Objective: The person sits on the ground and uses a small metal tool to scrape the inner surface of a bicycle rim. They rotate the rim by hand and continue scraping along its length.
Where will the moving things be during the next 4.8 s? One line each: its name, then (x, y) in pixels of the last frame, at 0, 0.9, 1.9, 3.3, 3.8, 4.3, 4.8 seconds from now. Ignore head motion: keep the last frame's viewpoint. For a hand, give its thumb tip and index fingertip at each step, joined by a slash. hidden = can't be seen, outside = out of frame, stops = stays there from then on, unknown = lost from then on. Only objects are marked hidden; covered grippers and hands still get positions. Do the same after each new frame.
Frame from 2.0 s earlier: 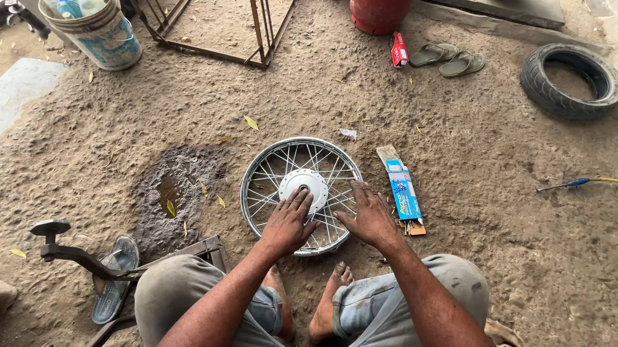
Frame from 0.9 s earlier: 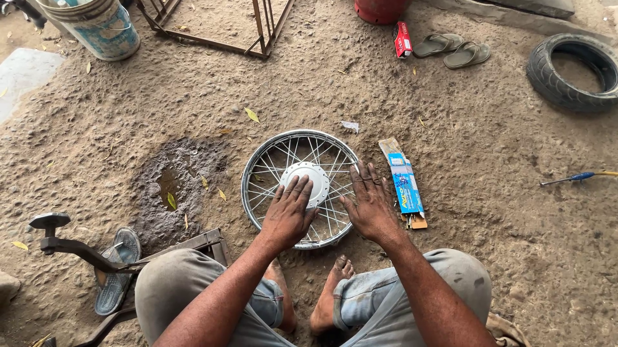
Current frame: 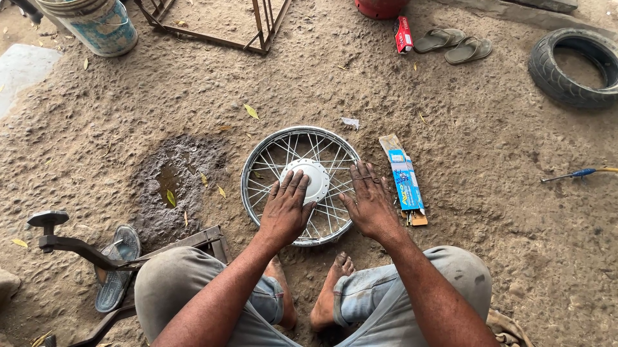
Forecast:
silver spoked wheel rim: (301, 185) (301, 185) (301, 185) (306, 178) (302, 144) (330, 169) (330, 217)
left hand: (314, 203)/(304, 177) (313, 202)/(304, 176) (287, 173)/(281, 211) (317, 241)/(297, 230) (308, 178)/(296, 180) (350, 174)/(337, 177) (348, 203)/(337, 211)
right hand: (341, 195)/(354, 166) (339, 199)/(355, 167) (363, 172)/(368, 204) (307, 245)/(304, 238) (323, 142)/(335, 145) (341, 173)/(349, 182) (333, 217)/(335, 226)

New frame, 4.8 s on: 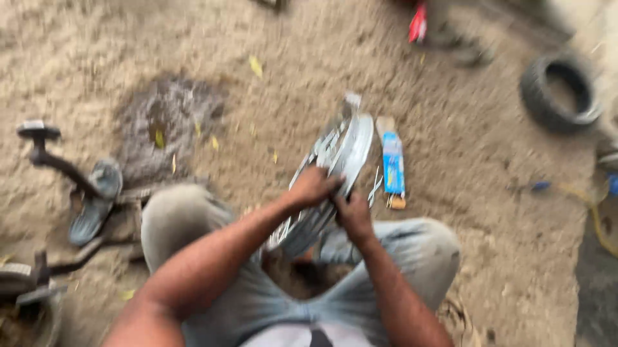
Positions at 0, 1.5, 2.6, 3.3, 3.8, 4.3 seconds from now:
silver spoked wheel rim: (326, 183) (297, 183) (310, 179) (309, 178) (305, 183) (308, 183)
small flat metal tool: hidden (315, 177) (348, 179) (340, 200) (335, 173) (330, 185)
left hand: (347, 172)/(333, 179) (297, 189)/(301, 194) (320, 175)/(319, 173) (309, 196)/(305, 185) (305, 196)/(304, 194) (304, 200)/(302, 196)
right hand: (329, 184)/(329, 193) (324, 162)/(322, 166) (351, 180)/(354, 185) (342, 206)/(338, 203) (334, 185)/(339, 167) (322, 197)/(330, 187)

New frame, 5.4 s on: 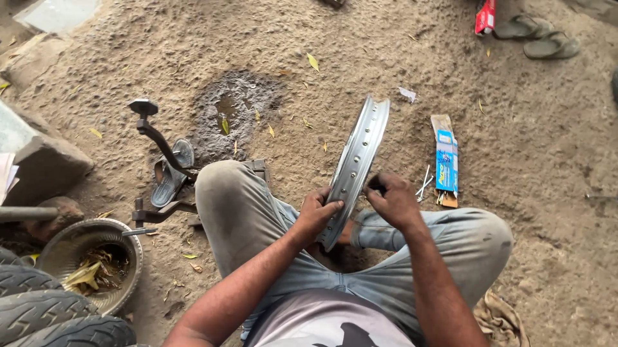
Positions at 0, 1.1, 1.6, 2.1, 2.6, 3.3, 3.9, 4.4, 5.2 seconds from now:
silver spoked wheel rim: (354, 172) (357, 170) (359, 169) (360, 166) (351, 165) (342, 174) (336, 169) (335, 170) (332, 179)
small flat metal tool: (367, 192) hidden (369, 203) (379, 195) (384, 187) (364, 192) (345, 196) (352, 187) (351, 192)
left hand: (340, 203)/(344, 195) (348, 191)/(350, 198) (349, 194)/(348, 198) (357, 186)/(352, 196) (355, 174)/(356, 172) (341, 183)/(345, 189) (330, 177)/(335, 182) (331, 180)/(334, 188) (333, 180)/(329, 174)
right hand: (368, 191)/(370, 187) (352, 219)/(354, 209) (374, 208)/(380, 199) (377, 210)/(381, 210) (392, 187)/(391, 195) (362, 140)/(357, 150) (345, 198)/(342, 214) (357, 177)/(359, 188) (355, 195)/(352, 197)

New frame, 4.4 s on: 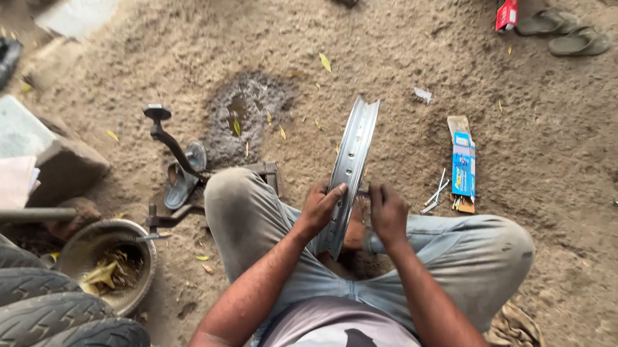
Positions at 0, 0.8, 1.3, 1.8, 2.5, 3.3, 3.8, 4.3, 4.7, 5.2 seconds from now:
small flat metal tool: (364, 193) (363, 197) (366, 196) (367, 184) (367, 206) (368, 183) (357, 203) (361, 202) (364, 194) (370, 181)
left hand: (343, 185)/(346, 193) (345, 185)/(341, 178) (346, 185)/(351, 192) (346, 187)/(349, 192) (345, 186)/(349, 191) (345, 186)/(349, 192) (343, 186)/(347, 189) (340, 202)/(343, 194) (342, 202)/(342, 189) (343, 202)/(345, 198)
right hand: (370, 183)/(372, 194) (367, 200)/(364, 202) (375, 200)/(372, 201) (374, 163)/(376, 177) (356, 213)/(379, 220) (381, 161)/(377, 182) (356, 219)/(357, 227) (368, 212)/(366, 202) (364, 202)/(363, 194) (368, 189)/(373, 172)

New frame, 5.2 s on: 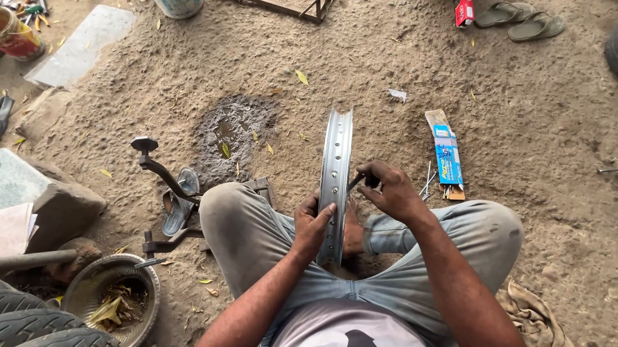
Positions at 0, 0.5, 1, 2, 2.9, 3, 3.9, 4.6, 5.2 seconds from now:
small flat metal tool: (355, 180) (348, 218) (352, 184) (350, 210) (354, 206) (353, 218) (343, 214) (350, 201) (348, 232)
left hand: (333, 205)/(335, 201) (332, 203)/(334, 204) (332, 203)/(332, 202) (330, 221)/(331, 209) (332, 219)/(335, 213) (332, 219)/(334, 216) (322, 201)/(330, 203) (330, 196)/(332, 198) (331, 198)/(336, 201)
right hand: (354, 188)/(357, 172) (345, 222)/(348, 220) (354, 190)/(358, 178) (345, 214)/(345, 207) (359, 214)/(364, 208) (360, 221)/(365, 214) (352, 216)/(354, 222) (349, 202)/(350, 205) (350, 226)/(348, 229)

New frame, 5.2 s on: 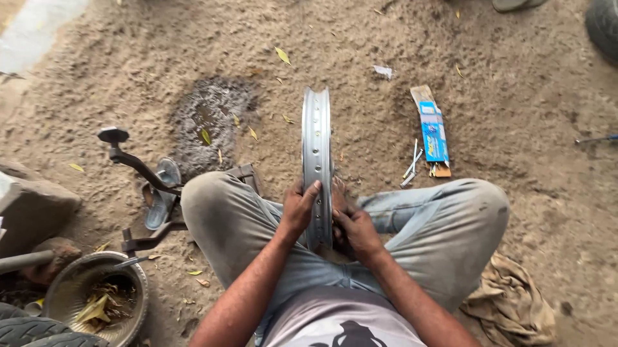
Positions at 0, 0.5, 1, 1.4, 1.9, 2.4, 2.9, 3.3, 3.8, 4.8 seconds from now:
small flat metal tool: (337, 216) (337, 169) (338, 206) (335, 157) (340, 199) (338, 179) (339, 164) (340, 183) (340, 212) (337, 163)
right hand: (339, 209)/(337, 213) (337, 165)/(337, 168) (342, 206)/(344, 214) (326, 153)/(322, 154) (343, 204)/(346, 212) (341, 176)/(340, 184) (338, 159)/(336, 160) (345, 173)/(346, 177) (343, 209)/(342, 212) (334, 157)/(336, 164)

